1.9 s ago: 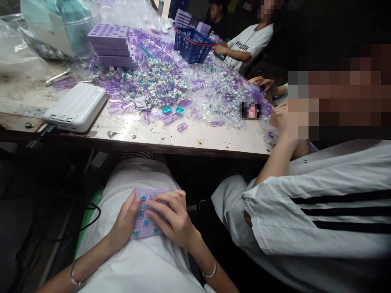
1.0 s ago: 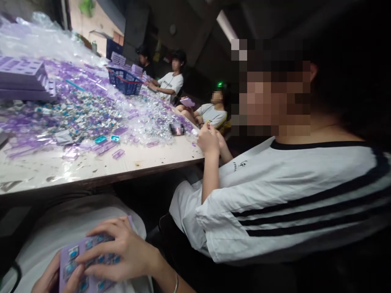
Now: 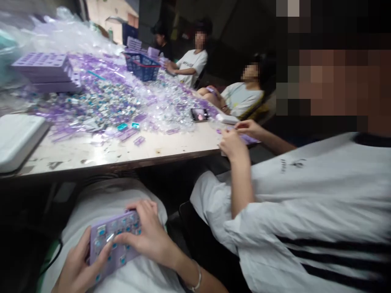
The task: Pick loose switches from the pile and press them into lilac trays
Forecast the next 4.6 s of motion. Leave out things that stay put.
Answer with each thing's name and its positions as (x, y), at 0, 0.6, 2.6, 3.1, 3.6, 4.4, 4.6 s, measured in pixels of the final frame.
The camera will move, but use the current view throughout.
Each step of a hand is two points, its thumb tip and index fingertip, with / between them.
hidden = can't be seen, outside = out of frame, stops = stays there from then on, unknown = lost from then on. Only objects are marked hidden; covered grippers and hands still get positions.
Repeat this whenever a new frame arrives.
left hand: (107, 242)/(108, 231) (100, 264)/(97, 231) unknown

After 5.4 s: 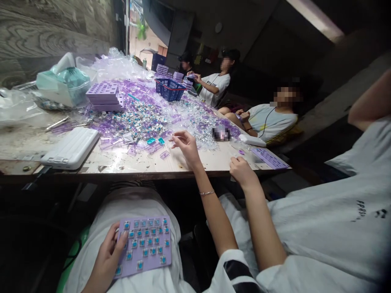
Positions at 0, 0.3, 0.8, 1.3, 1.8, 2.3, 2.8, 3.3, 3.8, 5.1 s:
clear keycap: (172, 142) (175, 144) (170, 147) (172, 146) (143, 217) (133, 232) hidden hidden hidden hidden
left hand: (128, 229)/(127, 222) (129, 229)/(128, 224) (129, 229)/(128, 222) (128, 228)/(128, 223) (129, 231)/(130, 227) (129, 232)/(131, 226) (130, 239)/(126, 230) (129, 242)/(124, 233) (133, 239)/(129, 233) unknown
right hand: (172, 136)/(174, 136) (174, 136)/(176, 137) (170, 147)/(170, 146) (172, 145)/(170, 148) (147, 219)/(145, 215) (136, 246)/(134, 239) (134, 241)/(131, 236) (134, 240)/(128, 237) (140, 242)/(132, 239) unknown

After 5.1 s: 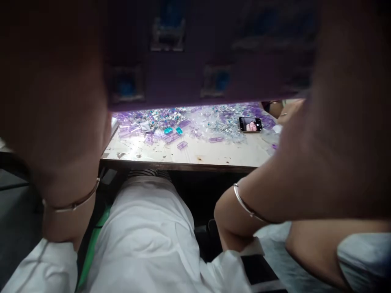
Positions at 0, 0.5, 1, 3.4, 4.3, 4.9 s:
lilac tray with blue switches: hidden hidden (173, 22) hidden (176, 135) (171, 149)
clear keycap: hidden hidden hidden (154, 128) (210, 122) (169, 139)

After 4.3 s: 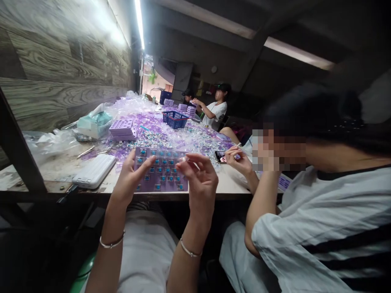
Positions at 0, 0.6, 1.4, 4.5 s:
lilac tray with blue switches: (161, 170) (155, 178) (151, 179) (136, 161)
clear keycap: (180, 162) (154, 173) (149, 174) hidden
left hand: (157, 156)/(152, 150) (146, 164)/(143, 154) (148, 174)/(138, 164) (134, 153)/(123, 147)
right hand: (181, 164)/(187, 158) (157, 179)/(158, 173) (151, 178)/(148, 172) unknown

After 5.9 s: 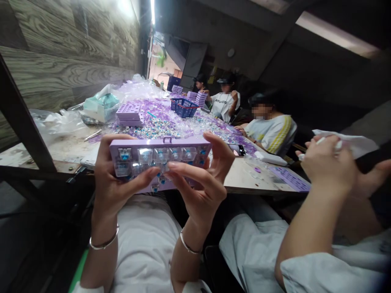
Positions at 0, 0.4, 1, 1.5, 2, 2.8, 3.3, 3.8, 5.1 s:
lilac tray with blue switches: (160, 162) (157, 161) (150, 162) (150, 161) (152, 159) (125, 153) (119, 138) (122, 139) (134, 148)
left hand: (158, 170)/(136, 148) (158, 170)/(134, 142) (155, 177)/(118, 146) (155, 172)/(121, 145) (153, 169)/(126, 141) (122, 146)/(99, 132) (98, 130)/(88, 130) (105, 130)/(94, 129) (126, 134)/(111, 132)
right hand: (172, 168)/(170, 169) (170, 167)/(170, 168) (159, 174)/(199, 135) (159, 160)/(180, 144) (163, 159)/(183, 136) (351, 187)/(312, 164) (179, 153)/(181, 149) (179, 150)/(181, 148) (196, 142)/(194, 143)

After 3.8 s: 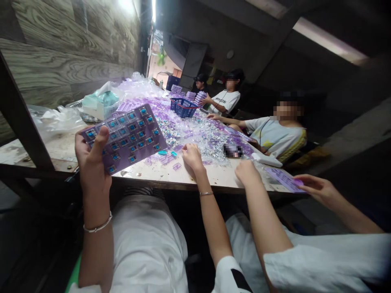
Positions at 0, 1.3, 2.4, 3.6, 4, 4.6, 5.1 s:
lilac tray with blue switches: (124, 138) (136, 148) (154, 164) (142, 165) (147, 158) (147, 155) (150, 154)
clear keycap: hidden (196, 145) (167, 159) (154, 166) hidden hidden hidden
left hand: (107, 129)/(95, 127) (129, 133)/(112, 131) (141, 146)/(126, 133) (144, 166)/(122, 134) (154, 167)/(120, 136) (155, 163)/(120, 133) (154, 158)/(127, 132)
right hand: (179, 150)/(181, 148) (197, 142)/(196, 143) (167, 165)/(169, 160) (154, 171)/(159, 165) (158, 169)/(181, 136) (159, 158)/(173, 148) (162, 157)/(178, 146)

